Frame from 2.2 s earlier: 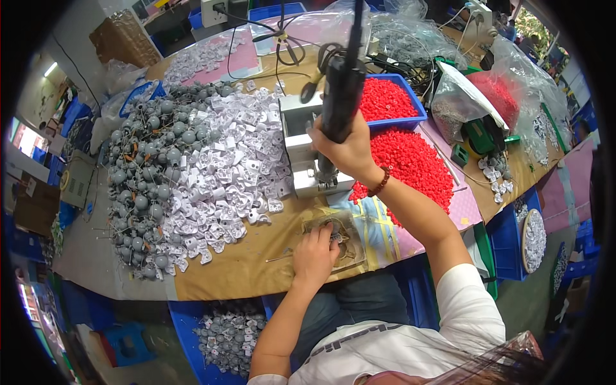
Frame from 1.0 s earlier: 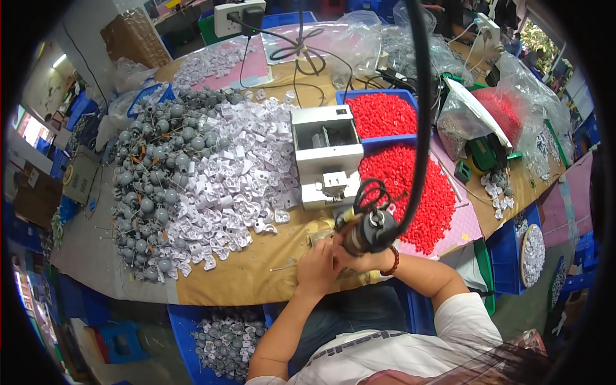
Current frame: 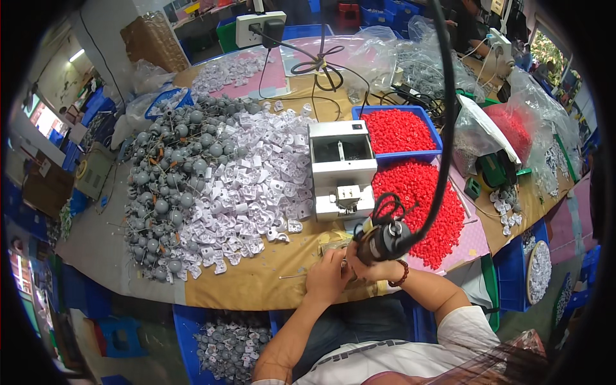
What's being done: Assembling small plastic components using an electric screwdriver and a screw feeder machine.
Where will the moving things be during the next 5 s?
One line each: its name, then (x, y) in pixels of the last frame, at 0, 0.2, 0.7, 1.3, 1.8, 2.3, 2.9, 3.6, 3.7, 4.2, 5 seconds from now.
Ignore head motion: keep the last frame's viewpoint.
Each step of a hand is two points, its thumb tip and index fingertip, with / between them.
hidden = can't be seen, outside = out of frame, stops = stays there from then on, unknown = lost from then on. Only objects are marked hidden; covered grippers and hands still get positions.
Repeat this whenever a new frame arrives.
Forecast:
black electric screwdriver: (383, 243) (384, 216) (377, 183) stops
gray ball and white clip assembly: hidden (342, 259) (346, 259) (345, 258) (279, 330) hidden hidden hidden hidden hidden hidden
white plastic clip: hidden hidden hidden hidden hidden hidden (293, 266) (343, 262) stops
left hand: (346, 269)/(343, 252) (344, 266)/(339, 249) (344, 269)/(340, 253) (342, 269)/(340, 255) (281, 329)/(279, 312) (284, 243)/(283, 233) (299, 272)/(293, 261) (311, 258)/(307, 233) (277, 237)/(273, 217) (194, 166)/(190, 164) (313, 216)/(314, 215)
right hand: (349, 254)/(348, 251) (352, 238)/(358, 226) (370, 234)/(370, 221) (343, 235)/(343, 235) (387, 231)/(386, 225) (398, 215)/(396, 211) (402, 213)/(400, 210) (348, 269)/(347, 263) (348, 270)/(348, 264) (367, 244)/(366, 227) (369, 240)/(361, 217)

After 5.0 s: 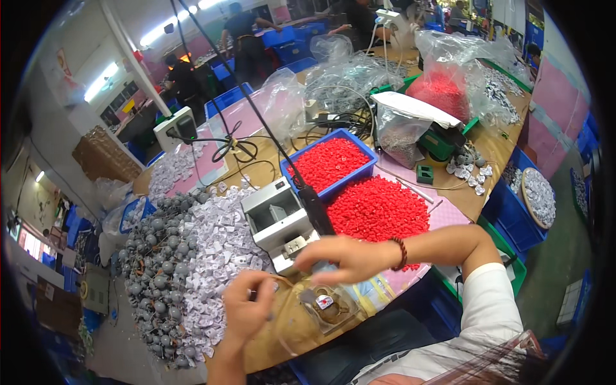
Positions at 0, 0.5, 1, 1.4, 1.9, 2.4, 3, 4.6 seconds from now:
black electric screwdriver: (317, 214) (317, 214) (317, 214) (317, 214) (317, 214) (317, 214) (317, 214) (275, 195)
gray plastic ball with wire: (262, 287) (323, 336) (332, 333) (318, 332) (353, 283) (354, 274) (326, 293) (328, 296)
left hand: (264, 278)/(264, 277) (320, 322)/(320, 313) (336, 330)/(333, 325) (320, 326)/(317, 319) (330, 315)/(326, 300) (328, 314)/(326, 300) (327, 314)/(324, 303) (328, 302)/(320, 294)
right hand: (313, 283)/(300, 266) (335, 298)/(328, 295) (337, 307)/(326, 301) (344, 311)/(329, 302) (362, 286)/(345, 273) (353, 286)/(345, 274) (330, 301)/(325, 288) (263, 227)/(265, 207)

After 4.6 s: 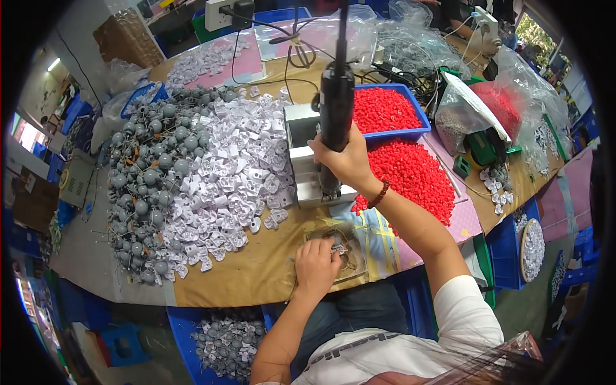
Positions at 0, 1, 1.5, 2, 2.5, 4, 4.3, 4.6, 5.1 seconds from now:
black electric screwdriver: (336, 116) (369, 219) (369, 202) (363, 164) stops
white plastic clip: hidden hidden hidden hidden hidden (282, 244) (276, 246) (301, 245) (332, 250)
left hand: (335, 254)/(331, 242) (334, 256)/(329, 246) (333, 253)/(326, 238) (334, 257)/(329, 243) (334, 256)/(331, 244) (283, 256)/(284, 246) (277, 260)/(278, 254) (308, 257)/(308, 250) (307, 251)/(301, 229)
right hand: (309, 145)/(319, 124) (327, 248)/(332, 232) (336, 228)/(344, 212) (356, 219)/(357, 206) (343, 223)/(340, 223) (386, 207)/(379, 202) (384, 214)/(379, 211) (367, 230)/(364, 226) (340, 258)/(339, 251)

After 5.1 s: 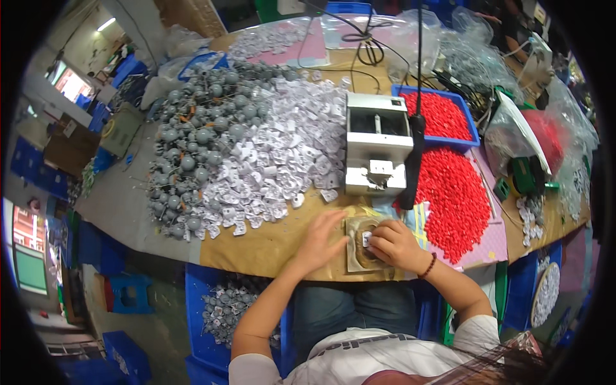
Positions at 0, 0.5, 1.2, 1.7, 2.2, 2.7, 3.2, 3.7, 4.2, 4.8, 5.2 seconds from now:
gray plastic ball with wire: hidden hidden (181, 123) (174, 121) (347, 219) (347, 262) (357, 275) (383, 256) (405, 237) (375, 235) (371, 232)
left hand: (343, 235)/(343, 212) (240, 143)/(235, 126) (188, 127)/(177, 115) (186, 122)/(176, 106) (338, 234)/(354, 199) (352, 270)/(351, 253) (360, 279)/(362, 268) (357, 259)/(366, 240) stops
right hand: (373, 249)/(373, 242) (376, 247)/(373, 237) (394, 235)/(392, 229) (395, 232)/(393, 227) (382, 226)/(381, 194) (382, 245)/(375, 238) (376, 256)/(371, 245) (385, 252)/(377, 241) (405, 244)/(401, 232) (378, 242)/(374, 229) (373, 241)/(375, 226)

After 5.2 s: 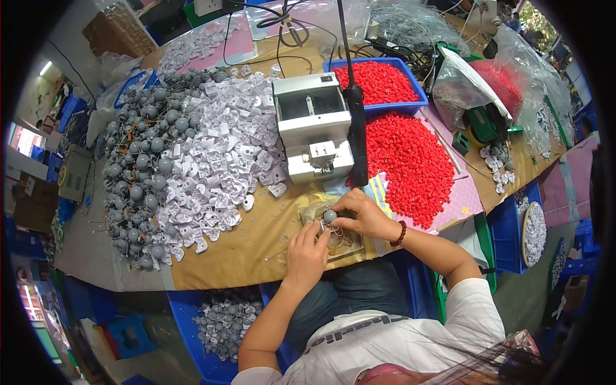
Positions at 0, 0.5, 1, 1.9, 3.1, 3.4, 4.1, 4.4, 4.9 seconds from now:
black electric screwdriver: (357, 135) (357, 135) (392, 120) (342, 151) (362, 206) (351, 206) (356, 134) stops
left hand: (322, 246)/(326, 230) (331, 233)/(327, 214) (328, 231)/(326, 215) (331, 230)/(322, 217) (333, 233)/(325, 218) (332, 230)/(323, 220) (329, 232)/(321, 218) (330, 233)/(325, 219) (332, 232)/(326, 217)
right hand: (334, 225)/(333, 210) (344, 194)/(345, 170) (354, 138)/(379, 104) (315, 187)/(320, 173) (327, 232)/(326, 222) (319, 235)/(318, 209) (358, 184)/(360, 166) (332, 213)/(329, 208) (326, 191)/(326, 191)

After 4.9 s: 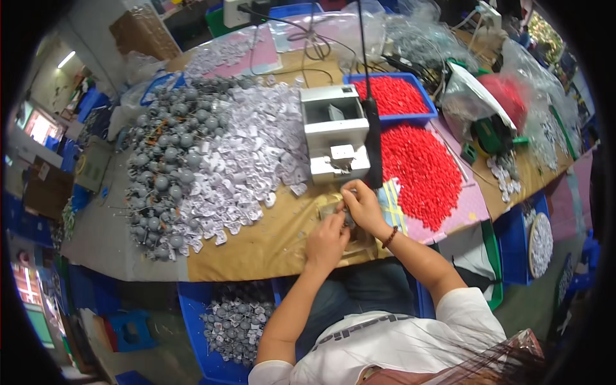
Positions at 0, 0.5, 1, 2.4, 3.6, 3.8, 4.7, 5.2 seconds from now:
gray plastic ball with wire: (346, 219) (303, 273) hidden hidden hidden hidden hidden hidden
gray plastic ball with wire: hidden hidden hidden hidden (274, 133) (338, 155) (329, 244) (339, 250)
left hand: (347, 230)/(342, 216) (299, 280)/(298, 266) (293, 206)/(289, 192) (207, 178)/(205, 170) (252, 125)/(257, 117) (341, 192)/(334, 160) (341, 247)/(331, 231) (345, 252)/(341, 235)
right hand: (343, 192)/(343, 192) (366, 198)/(363, 196) (397, 177)/(397, 173) (352, 231)/(349, 225) (358, 197)/(354, 185) (344, 187)/(341, 164) (354, 227)/(344, 219) (358, 235)/(348, 225)

